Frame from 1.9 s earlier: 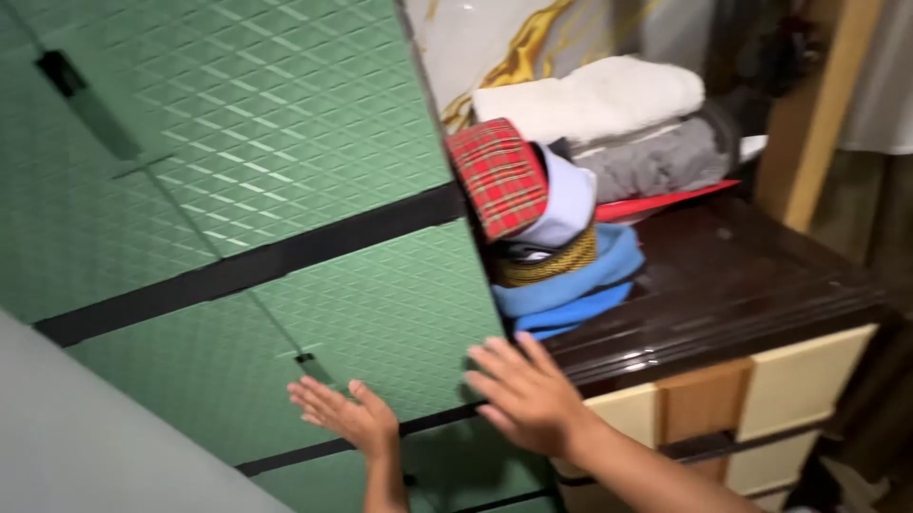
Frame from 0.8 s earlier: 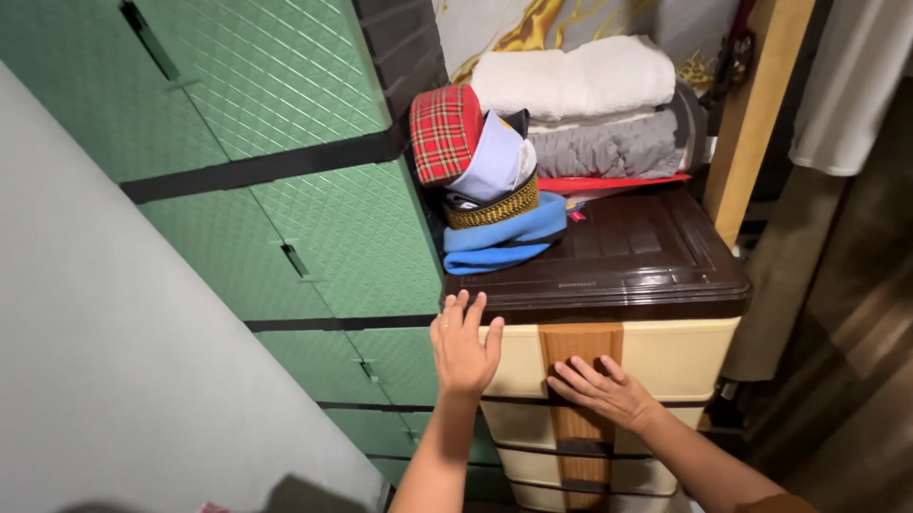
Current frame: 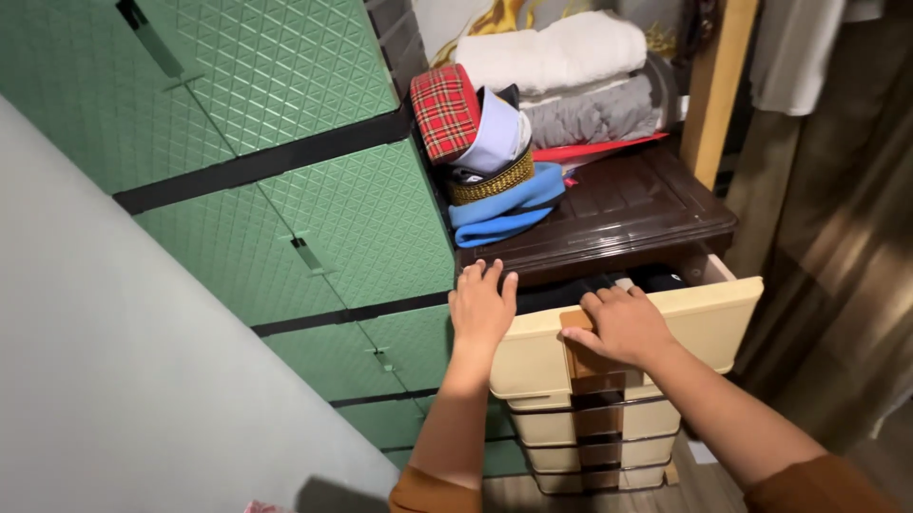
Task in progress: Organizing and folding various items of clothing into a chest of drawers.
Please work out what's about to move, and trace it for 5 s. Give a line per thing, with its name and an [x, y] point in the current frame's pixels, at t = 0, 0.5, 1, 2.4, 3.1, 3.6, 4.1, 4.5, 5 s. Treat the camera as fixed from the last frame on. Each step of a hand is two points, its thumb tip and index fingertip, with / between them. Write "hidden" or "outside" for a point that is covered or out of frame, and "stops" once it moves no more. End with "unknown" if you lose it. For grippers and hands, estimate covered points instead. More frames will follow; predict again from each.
cream plastic drawer with brown handle: [606, 345] [656, 424] [677, 441] [677, 441] [677, 441] [677, 441] [691, 453] [671, 469] [665, 511]
folded plain black garment: hidden [575, 293] [575, 293] [575, 293] [603, 291] [568, 253] [495, 240] [490, 252] [501, 257]
left hand: [513, 275]/[496, 259] [511, 263]/[499, 254] [516, 291]/[502, 270] [588, 331]/[577, 303] [559, 310]/[544, 277] [533, 259]/[523, 259] [460, 237]/[463, 233] [456, 246]/[462, 240] [464, 244]/[472, 240]
right hand: [567, 329]/[594, 309] [608, 428]/[634, 390] [629, 384]/[625, 349] [644, 289]/[648, 276] [637, 273]/[651, 275] [638, 241]/[620, 264] [627, 478]/[640, 428] [611, 485]/[633, 447] [605, 468]/[601, 415]

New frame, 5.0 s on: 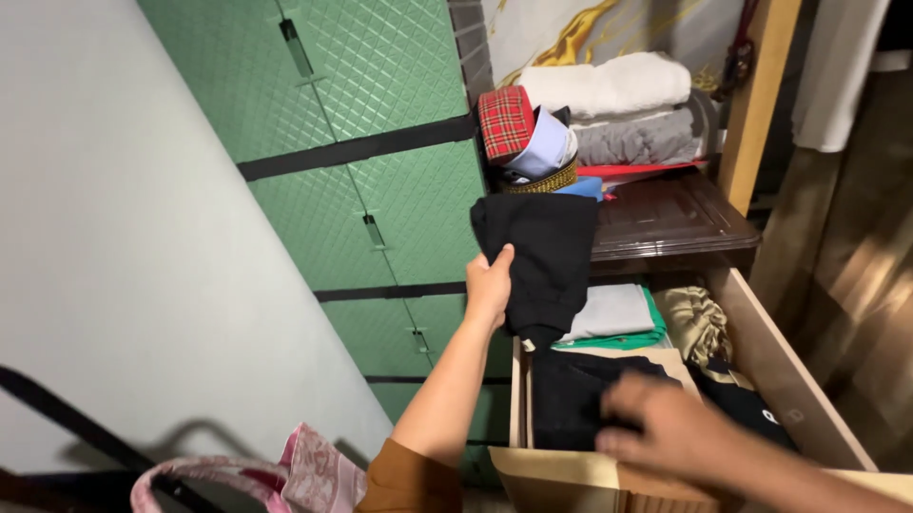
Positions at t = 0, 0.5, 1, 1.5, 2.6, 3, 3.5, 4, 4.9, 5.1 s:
folded plain black garment: [539, 261] [609, 281] [586, 278] [571, 339] [539, 338] [541, 335] [582, 311] [587, 324] stops
left hand: [508, 244]/[516, 242] [616, 353]/[616, 297] [490, 267]/[526, 281] [525, 329]/[519, 321] [472, 313]/[475, 314] [474, 312]/[475, 317] [537, 330]/[516, 308] [538, 324]/[520, 331] [532, 323]/[525, 328] [532, 327]/[528, 330]
right hand: [604, 453]/[607, 411] [678, 228]/[612, 251] [649, 274]/[626, 284] [620, 324]/[619, 330] [631, 307]/[664, 312] [585, 342]/[605, 353] [622, 296]/[626, 285] [616, 305]/[630, 313] [623, 288]/[620, 300] [618, 290]/[623, 288]

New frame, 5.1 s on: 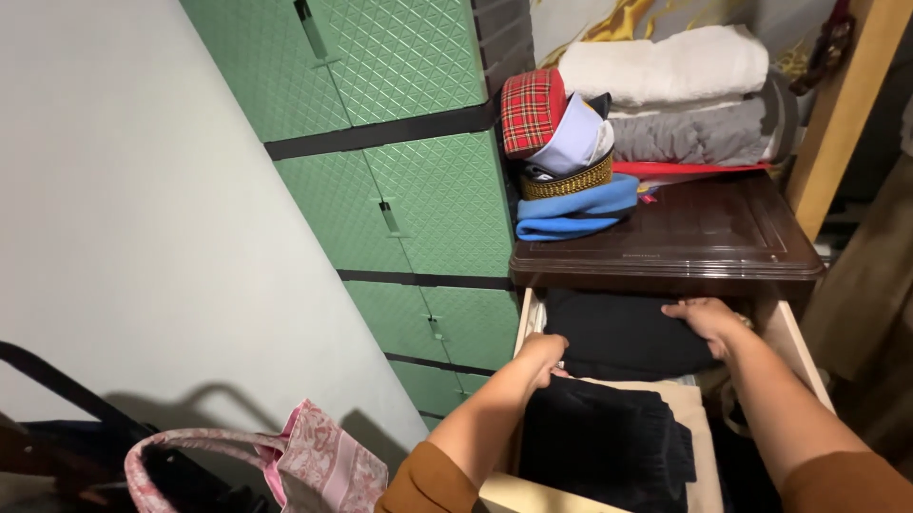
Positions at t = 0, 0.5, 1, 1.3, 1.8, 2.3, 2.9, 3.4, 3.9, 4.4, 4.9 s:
folded plain black garment: [625, 336] [619, 329] [617, 326] [609, 312] [617, 327] [620, 327] stops
folded black pants with elastic waistband: [606, 442] [606, 442] [606, 442] [606, 442] [606, 442] [606, 442] [606, 442] [629, 452] [616, 449] [647, 422] [646, 408]
left hand: [564, 337]/[561, 339] [564, 313]/[548, 308] [566, 323]/[544, 301] [556, 308]/[535, 291] [587, 319]/[567, 297] [631, 339]/[601, 303] [576, 394]/[574, 376] [577, 393]/[568, 368] [599, 398]/[587, 373] [646, 411]/[646, 379] outside/[708, 501]
right hand: [665, 307]/[671, 304] [671, 300]/[673, 309] [663, 301]/[670, 305] [657, 285]/[671, 297] [639, 302]/[667, 300] [634, 330]/[653, 303] [648, 404]/[681, 404] [656, 426]/[686, 403] [685, 440]/[693, 460] [693, 442]/[705, 413] [718, 425]/[733, 417]

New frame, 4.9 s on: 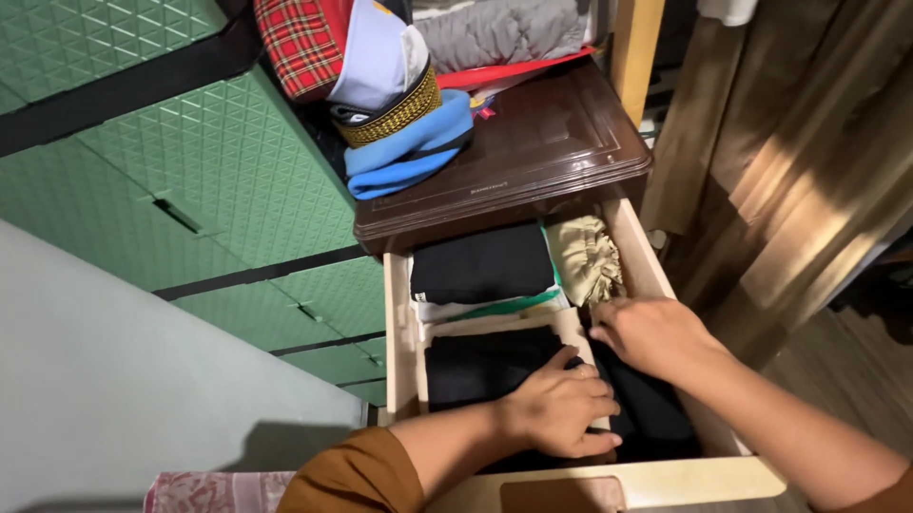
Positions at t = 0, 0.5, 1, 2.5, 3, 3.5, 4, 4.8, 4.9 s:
cream plastic drawer with brown handle: [564, 493] [564, 493] [564, 493] [538, 427] outside [583, 466] [523, 352] [481, 269] [480, 268]
folded black pants with elastic waistband: [496, 382] [486, 382] [497, 384] [484, 436] [484, 436] [484, 436] [484, 436] hidden hidden
left hand: [611, 443]/[610, 413] [591, 451]/[591, 427] [618, 458]/[595, 437] unknown
right hand: [601, 338]/[613, 324] [604, 313]/[615, 304] [599, 330]/[605, 317] [556, 416]/[561, 361] [565, 472]/[566, 421] [572, 380]/[556, 307] [554, 315]/[539, 241] [541, 268]/[540, 202] [540, 268]/[540, 204]

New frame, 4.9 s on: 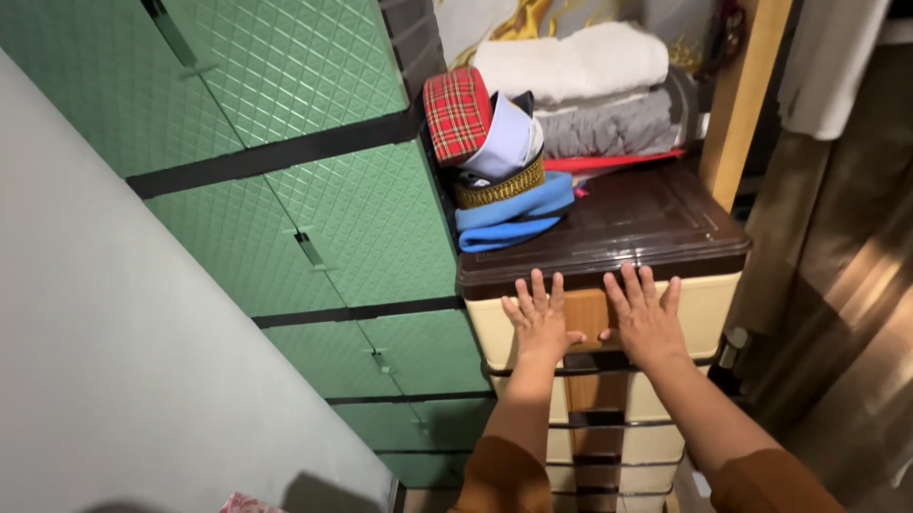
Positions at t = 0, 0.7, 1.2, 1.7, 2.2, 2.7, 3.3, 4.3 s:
cream plastic drawer with brown handle: [591, 321] [589, 323] [600, 292] stops
cream plastic drawer with brown handle: [596, 393] [596, 393] [596, 393] [596, 393] [599, 374] [603, 417] [606, 470] outside
left hand: [585, 338]/[555, 274] [572, 345]/[554, 280] [572, 341]/[553, 278] [545, 360]/[538, 311] [550, 341]/[531, 308] [544, 327]/[531, 294] [523, 346]/[528, 299] [524, 361]/[531, 310]
right hand: [602, 336]/[610, 275] [601, 346]/[614, 299] [600, 354]/[613, 308] [604, 386]/[615, 379] [649, 384]/[602, 382] [644, 411]/[657, 412] [606, 480]/[626, 442] outside

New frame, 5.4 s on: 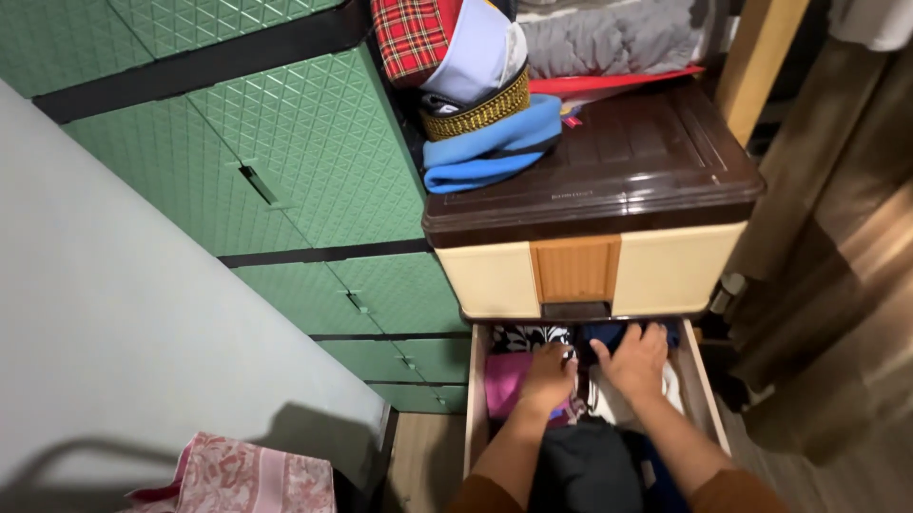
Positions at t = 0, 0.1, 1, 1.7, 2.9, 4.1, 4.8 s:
folded navy blue garment: [616, 339] [622, 343] [621, 344] [618, 351] [609, 359] [621, 342] [624, 355]
left hand: [574, 360]/[569, 348] [587, 351]/[581, 344] [590, 333]/[590, 336] [598, 339]/[599, 338] [585, 326]/[598, 330] [625, 341]/[615, 327] [625, 350]/[604, 328]
right hand: [596, 342]/[635, 326] [608, 340]/[648, 328] [632, 328]/[669, 319] [624, 339]/[662, 332] [624, 344]/[648, 332] [621, 347]/[638, 332] [625, 364]/[653, 336]

